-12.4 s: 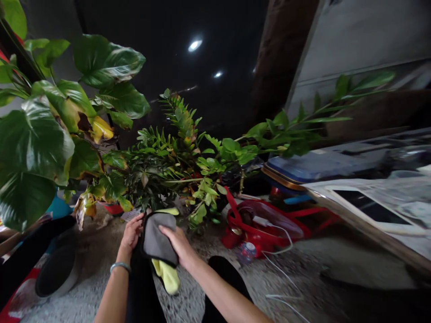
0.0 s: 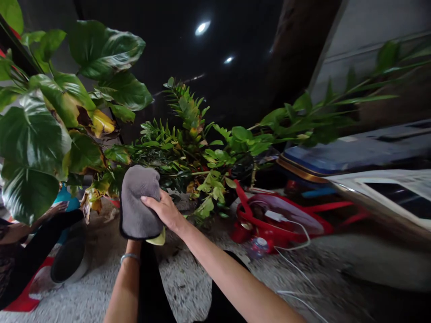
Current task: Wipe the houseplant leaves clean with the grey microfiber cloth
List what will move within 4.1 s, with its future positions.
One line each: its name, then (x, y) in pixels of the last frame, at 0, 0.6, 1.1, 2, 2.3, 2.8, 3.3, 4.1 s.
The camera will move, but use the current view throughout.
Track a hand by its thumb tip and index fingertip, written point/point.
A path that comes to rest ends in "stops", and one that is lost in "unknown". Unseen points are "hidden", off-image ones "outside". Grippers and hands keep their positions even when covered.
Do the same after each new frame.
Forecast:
grey and yellow microfiber cloth: (141, 203) (181, 260) (171, 295) (132, 206) (155, 220) (165, 209) (147, 200) (119, 186)
right hand: (143, 198)/(139, 192) (177, 257)/(172, 236) (165, 301)/(151, 263) (182, 220)/(183, 206) (197, 212)/(187, 210) (207, 213)/(193, 209) (209, 212)/(194, 210) (205, 212)/(193, 212)

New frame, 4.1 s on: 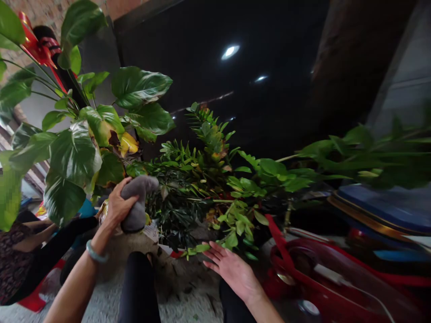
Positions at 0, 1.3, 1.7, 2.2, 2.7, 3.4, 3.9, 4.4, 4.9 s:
grey and yellow microfiber cloth: (136, 202) (186, 234) (180, 194) (180, 190) (147, 196) (155, 238) (155, 234) (170, 205) (191, 185)
left hand: (139, 200)/(135, 183) (188, 226)/(192, 211) (182, 203)/(182, 188) (181, 200)/(179, 185) (151, 201)/(148, 186) (159, 231)/(158, 218) (157, 228)/(156, 214) (172, 209)/(169, 194) (192, 192)/(189, 179)

